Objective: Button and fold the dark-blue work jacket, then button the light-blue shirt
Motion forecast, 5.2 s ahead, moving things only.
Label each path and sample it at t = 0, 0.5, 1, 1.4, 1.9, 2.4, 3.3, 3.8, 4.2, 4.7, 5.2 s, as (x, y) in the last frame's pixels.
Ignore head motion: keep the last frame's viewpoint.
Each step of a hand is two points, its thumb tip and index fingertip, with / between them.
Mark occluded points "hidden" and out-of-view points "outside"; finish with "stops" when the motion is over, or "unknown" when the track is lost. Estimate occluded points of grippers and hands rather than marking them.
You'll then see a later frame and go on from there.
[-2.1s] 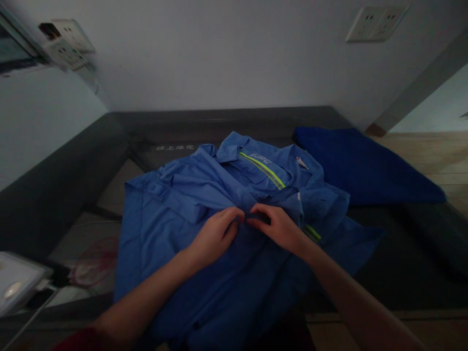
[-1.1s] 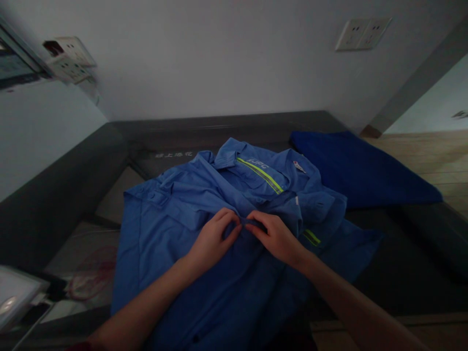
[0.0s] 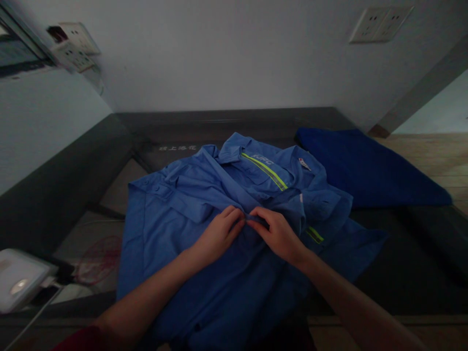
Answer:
left hand: (245, 220)/(246, 227) (244, 220)/(243, 227) (241, 219)/(242, 226) (241, 221)/(242, 226) (246, 222)/(251, 216) (246, 223)/(244, 223) (225, 207)/(225, 208) (235, 216)/(234, 218) (242, 222)/(243, 217) (235, 218)/(240, 219) (243, 224)/(242, 224)
right hand: (247, 222)/(246, 223) (247, 222)/(254, 230) (247, 223)/(248, 228) (247, 227)/(246, 230) (250, 224)/(252, 231) (247, 226)/(249, 234) (274, 199)/(278, 208) (262, 209)/(250, 200) (239, 233)/(244, 231) (245, 222)/(247, 225) (245, 227)/(247, 232)

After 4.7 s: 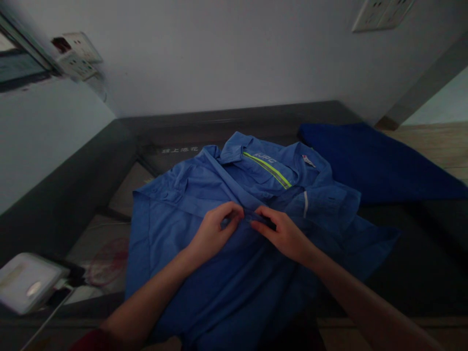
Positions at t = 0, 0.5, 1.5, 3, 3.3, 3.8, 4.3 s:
left hand: (238, 218)/(243, 219) (246, 224)/(245, 224) (243, 220)/(242, 226) (250, 228)/(246, 227) (249, 223)/(243, 227) (241, 239)/(248, 238) (224, 205)/(212, 184)
right hand: (249, 222)/(251, 225) (249, 227)/(251, 231) (251, 223)/(253, 228) (255, 223)/(259, 231) (252, 229)/(254, 232) (252, 237)/(251, 239) (246, 245)/(250, 246)

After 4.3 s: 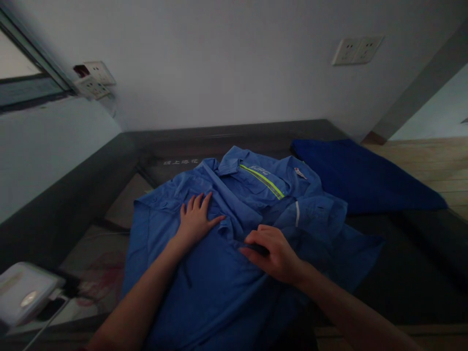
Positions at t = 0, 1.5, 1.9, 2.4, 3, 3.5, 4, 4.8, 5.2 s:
light-blue work shirt: (230, 244) hidden (173, 240) (176, 224) (124, 181) (121, 194) stops
dark-blue work jacket: (363, 176) (363, 176) (363, 176) (363, 176) (363, 176) (363, 176) (363, 176) (364, 175) (297, 182)
right hand: (240, 250)/(244, 252) (288, 241)/(280, 241) (287, 241)/(279, 241) (286, 244)/(278, 242) (287, 243)/(279, 241) (287, 241)/(279, 240) (302, 227)/(293, 222) (327, 179)/(324, 171) (278, 202)/(267, 189)

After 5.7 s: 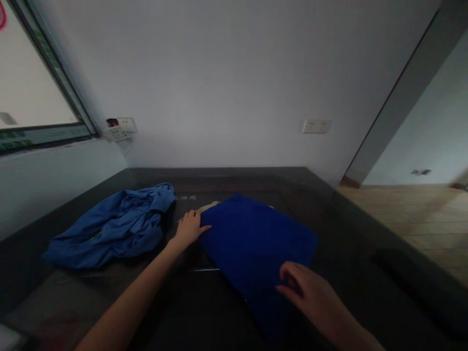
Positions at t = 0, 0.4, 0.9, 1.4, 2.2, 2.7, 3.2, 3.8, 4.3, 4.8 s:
dark-blue work jacket: (256, 249) (256, 242) (245, 196) (256, 239) (254, 245) (251, 260) (246, 283) (248, 270) (244, 263) (244, 264)
left hand: (209, 225)/(201, 214) (210, 209)/(210, 204) (233, 187)/(239, 185) (292, 343)/(303, 336) unknown
right hand: (276, 290)/(276, 285) (268, 312)/(272, 303) (236, 231)/(235, 222) (277, 222)/(274, 217) (292, 216)/(288, 224) unknown

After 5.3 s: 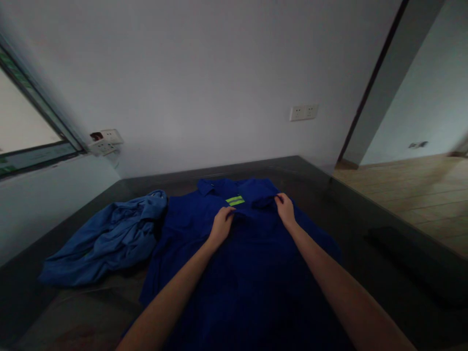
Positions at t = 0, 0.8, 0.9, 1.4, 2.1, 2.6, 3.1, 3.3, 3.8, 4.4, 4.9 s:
dark-blue work jacket: (240, 258) (238, 266) (237, 268) (242, 279) (242, 263) (238, 262) (249, 259) (268, 259) (265, 265) (258, 267) (257, 270)
left hand: (231, 213)/(237, 211) (172, 199)/(169, 189) (181, 198)/(177, 186) (216, 233)/(213, 222) (217, 217)/(218, 208) (195, 288)/(193, 274) (186, 250)/(185, 250) (193, 236)/(193, 235) (195, 228)/(196, 224) (196, 280)/(194, 289) (183, 291)/(180, 302)

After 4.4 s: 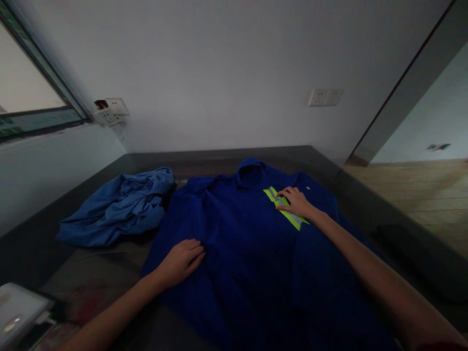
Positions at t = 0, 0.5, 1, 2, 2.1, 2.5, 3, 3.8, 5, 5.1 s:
dark-blue work jacket: (262, 249) (261, 251) (259, 252) (248, 250) stops
left hand: (203, 254)/(201, 261) (191, 262)/(187, 271) (180, 265)/(176, 275) (279, 216)/(284, 215) (280, 215)/(284, 214) (284, 213)/(283, 215) (283, 213)/(281, 219) (283, 212)/(280, 218) (268, 206)/(271, 205) (263, 208)/(265, 208)
right hand: (276, 207)/(278, 196) (296, 202)/(298, 202) (302, 203)/(303, 207) (289, 214)/(289, 214) (288, 213)/(288, 213) (287, 214)/(285, 214) (285, 215)/(286, 217) (286, 212)/(286, 216) (294, 205)/(299, 213) (296, 203)/(302, 212)

